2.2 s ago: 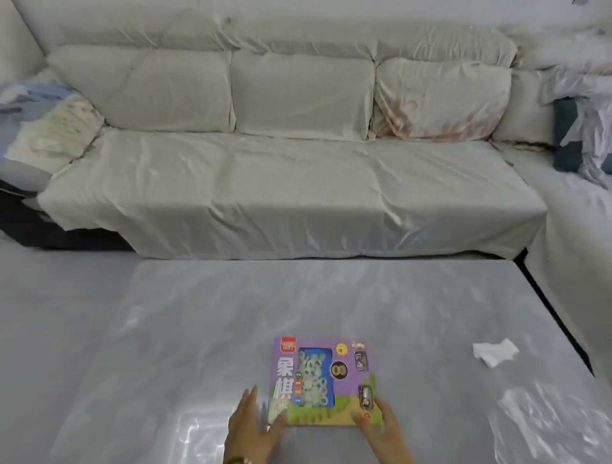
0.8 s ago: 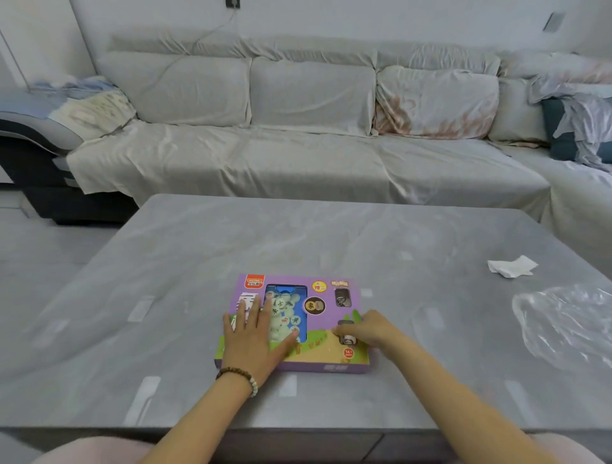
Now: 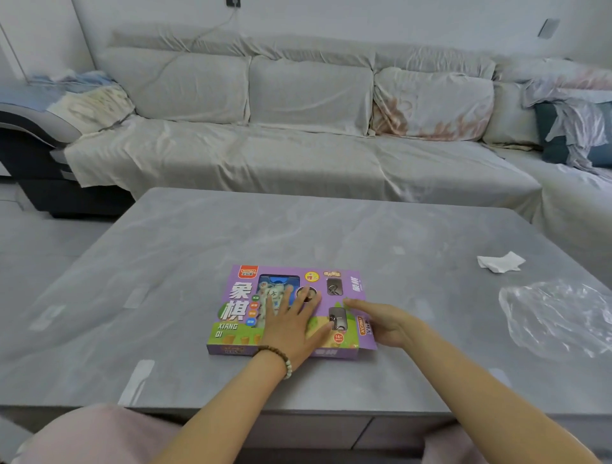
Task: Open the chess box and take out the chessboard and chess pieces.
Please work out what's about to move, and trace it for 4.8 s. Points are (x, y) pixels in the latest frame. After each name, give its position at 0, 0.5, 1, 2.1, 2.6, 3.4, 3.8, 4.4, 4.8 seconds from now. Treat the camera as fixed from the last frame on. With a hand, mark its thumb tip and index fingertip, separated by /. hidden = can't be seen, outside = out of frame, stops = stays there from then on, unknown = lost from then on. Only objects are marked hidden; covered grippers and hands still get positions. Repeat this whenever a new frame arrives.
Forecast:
purple chess box: (290, 311) (295, 310) (296, 311) (284, 281) (384, 229) (441, 223) stops
blue plastic case with clear lid: (278, 298) (368, 314) (403, 316) (431, 323) (431, 323) (431, 323) (430, 332) (385, 316) (383, 314)
clear plastic packaging tray: hidden (392, 318) (419, 320) (440, 324) (440, 324) (440, 324) (437, 340) (394, 327) (391, 326)
metal wire puzzle: (335, 286) (403, 298) (448, 304) (484, 313) (484, 313) (484, 313) (464, 310) (434, 306) (446, 290)
metal wire puzzle: (338, 319) (403, 327) (467, 335) (503, 348) hidden hidden (504, 349) (448, 340) (446, 340)
white chessboard sheet with red grid: hidden (382, 310) (428, 307) (466, 323) (466, 323) (466, 323) (462, 329) (415, 315) (417, 315)
handful of pale round chess pieces: (275, 298) (335, 307) (393, 315) (430, 324) (430, 324) (430, 324) (432, 338) (383, 324) (380, 327)
left hand: (334, 322)/(319, 289) (331, 323)/(320, 290) (332, 325)/(320, 292) (270, 305)/(244, 277) (357, 234)/(350, 229) (425, 244)/(418, 226) (450, 308)/(431, 284) (394, 296)/(387, 274) (402, 291)/(388, 270)
right hand: (339, 305)/(337, 308) (404, 305)/(415, 296) (405, 321)/(407, 300) (314, 302)/(317, 280) (381, 244)/(376, 234) (441, 248)/(441, 234) (469, 300)/(463, 286) (423, 304)/(428, 305) (446, 286)/(446, 289)

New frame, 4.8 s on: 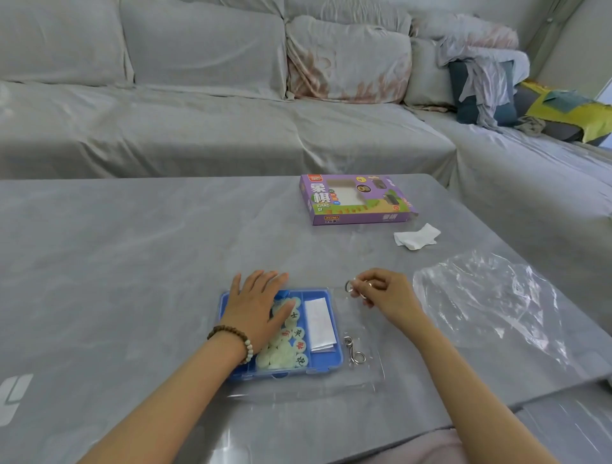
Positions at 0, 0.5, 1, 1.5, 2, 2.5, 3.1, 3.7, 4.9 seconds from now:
blue plastic case with clear lid: (280, 333) (280, 333) (280, 333) (280, 333) (280, 333) (280, 333) (280, 333) (281, 333) (329, 243)
metal wire puzzle: (354, 287) (323, 232) stops
metal wire puzzle: (354, 351) (354, 351) (354, 351) (359, 359) (381, 354) (350, 257) (332, 233) stops
white chessboard sheet with red grid: (320, 324) (320, 324) (320, 324) (320, 324) (320, 324) (320, 324) (320, 324) (321, 334) (339, 283)
handful of pale round chess pieces: (285, 340) (285, 340) (285, 340) (285, 340) (285, 340) (285, 340) (285, 340) (282, 334) (330, 244)
left hand: (294, 303)/(287, 270) (315, 259)/(310, 253) (319, 274)/(313, 258) (324, 318)/(318, 285) (319, 313)/(317, 284) (306, 261)/(308, 254) (317, 240)/(318, 232) (272, 312)/(247, 276) (291, 354)/(254, 298)
right hand: (354, 282)/(354, 286) (324, 229)/(325, 233) (351, 265)/(346, 263) (350, 368)/(341, 340) (357, 361)/(353, 362) (351, 255)/(353, 253) (333, 225)/(332, 223) (281, 287)/(278, 287) (347, 228)/(358, 218)

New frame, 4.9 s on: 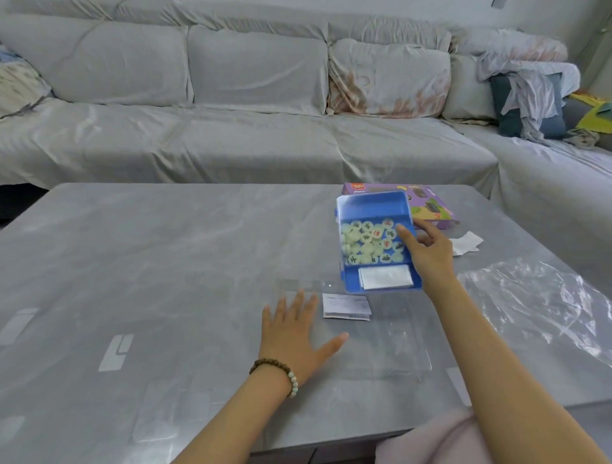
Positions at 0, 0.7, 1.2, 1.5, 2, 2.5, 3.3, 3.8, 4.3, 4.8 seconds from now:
blue plastic case with clear lid: (377, 241) (324, 275) (189, 292) (123, 291) (137, 288) stops
clear plastic packaging tray: (350, 328) (246, 264) (259, 258) (259, 258) (259, 258) (259, 258) (259, 258) (385, 295) (415, 279) (423, 276)
small folded paper leaflet: (346, 306) (252, 242) (243, 243) (238, 245) (254, 244) (257, 238) (412, 240) (411, 235) stops
white chessboard sheet with red grid: (385, 277) (331, 307) (185, 329) (112, 323) (127, 316) stops
handful of pale round chess pieces: (377, 243) (324, 272) (191, 289) (123, 288) (141, 284) stops
left hand: (345, 334)/(310, 286) (246, 242)/(236, 244) (165, 267)/(152, 249) (99, 265)/(91, 256) (135, 246)/(122, 232) (222, 260)/(221, 244) (328, 253)/(316, 231) (359, 281)/(327, 251) (388, 256)/(362, 239) (330, 255)/(315, 237)
right hand: (395, 227)/(405, 219) (341, 255)/(349, 251) (222, 270)/(228, 262) (222, 248)/(230, 240) (244, 242)/(269, 236) (265, 230)/(266, 228) (427, 242)/(430, 238) (417, 283)/(414, 263) (438, 265)/(434, 252) (405, 264)/(401, 250)

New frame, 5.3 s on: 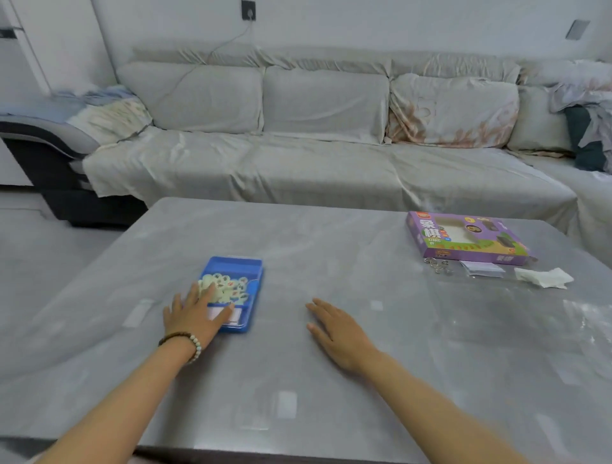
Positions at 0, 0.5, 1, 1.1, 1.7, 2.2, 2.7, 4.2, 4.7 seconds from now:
blue plastic case with clear lid: (228, 292) (252, 313) (252, 311) (253, 312) (254, 313) (243, 305) (186, 275) (172, 269) (172, 269)
white chessboard sheet with red grid: (225, 315) (246, 340) (245, 339) (247, 340) (240, 336) (233, 326) (177, 289) (272, 256) (250, 252)
handful of pale round chess pieces: (229, 289) (253, 308) (250, 307) (250, 308) (255, 309) (244, 299) (185, 269) (174, 266) (174, 266)
left hand: (230, 304)/(212, 280) (249, 334)/(240, 298) (261, 349)/(236, 299) (267, 353)/(237, 298) (234, 300)/(231, 287) (161, 281)/(131, 287) (119, 284)/(80, 287) (221, 231)/(262, 243) (244, 226)/(254, 227)
right hand: (306, 323)/(309, 300) (275, 313)/(280, 310) (262, 301)/(273, 310) (261, 299)/(272, 311) (297, 298)/(284, 313) (275, 285)/(267, 290) (217, 252)/(204, 262) (285, 224)/(273, 235) (260, 236)/(257, 219)

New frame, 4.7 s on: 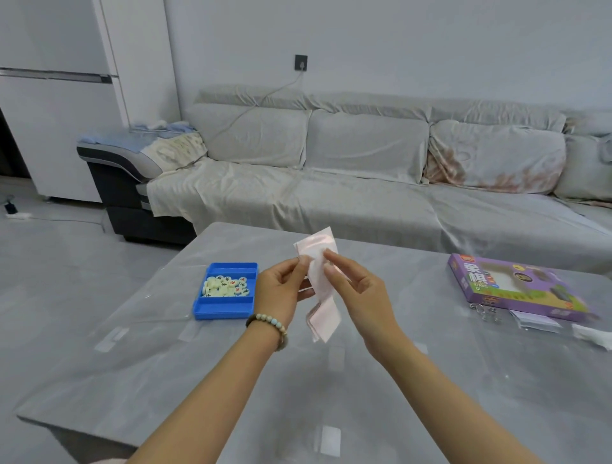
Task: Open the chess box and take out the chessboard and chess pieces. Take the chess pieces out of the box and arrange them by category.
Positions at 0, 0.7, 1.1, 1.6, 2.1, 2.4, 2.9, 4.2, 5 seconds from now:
white chessboard sheet with red grid: (320, 282) (335, 313) (343, 321) (347, 331) (351, 350) (347, 366) (347, 366) (349, 317) (345, 320)
left hand: (308, 257)/(317, 258) (307, 253)/(304, 280) (371, 297)/(362, 275) (323, 301)/(333, 289) (327, 327)/(315, 299) (313, 358)/(303, 338) (297, 378)/(298, 381) (270, 321)/(270, 328) (324, 336)/(312, 309)
right hand: (325, 267)/(322, 252) (354, 266)/(336, 285) (363, 277)/(343, 292) (380, 287)/(366, 302) (386, 346)/(379, 353) (344, 390)/(343, 367) outside/(319, 420) (426, 368)/(425, 376) (352, 340)/(361, 317)

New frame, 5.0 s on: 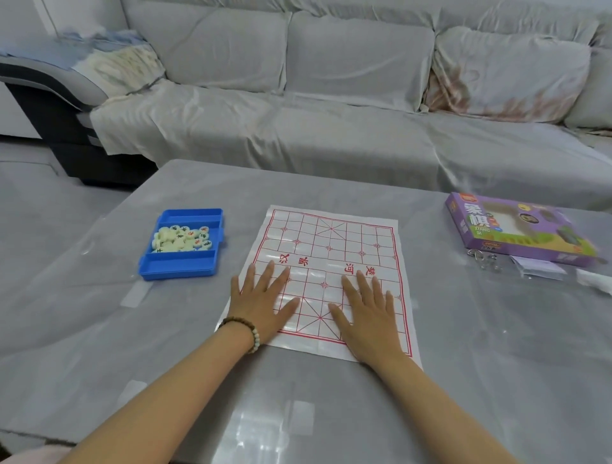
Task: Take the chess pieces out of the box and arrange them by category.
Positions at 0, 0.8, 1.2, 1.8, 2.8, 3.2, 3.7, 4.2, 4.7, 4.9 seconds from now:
white chessboard sheet with red grid: (325, 275) (327, 256) stops
handful of pale round chess pieces: (186, 239) (186, 239) (186, 239) (187, 237) (189, 239) (195, 223) (165, 306) (168, 313) (157, 315) (157, 315)
left hand: (299, 296)/(287, 263) (199, 262)/(184, 235) (131, 264)/(128, 246) (129, 260)/(124, 241) (132, 261)/(126, 242) (127, 260)/(128, 245) (99, 279)/(104, 266) (105, 294)/(111, 270) (104, 281)/(105, 260) (100, 282)/(109, 261)
right hand: (332, 300)/(344, 271) (294, 271)/(308, 240) (161, 234)/(189, 220) (167, 234)/(183, 232) (171, 233)/(184, 240) (171, 213)/(186, 230) (132, 304)/(148, 304) (115, 339)/(120, 298) (155, 238)/(176, 231) (152, 223)/(178, 232)

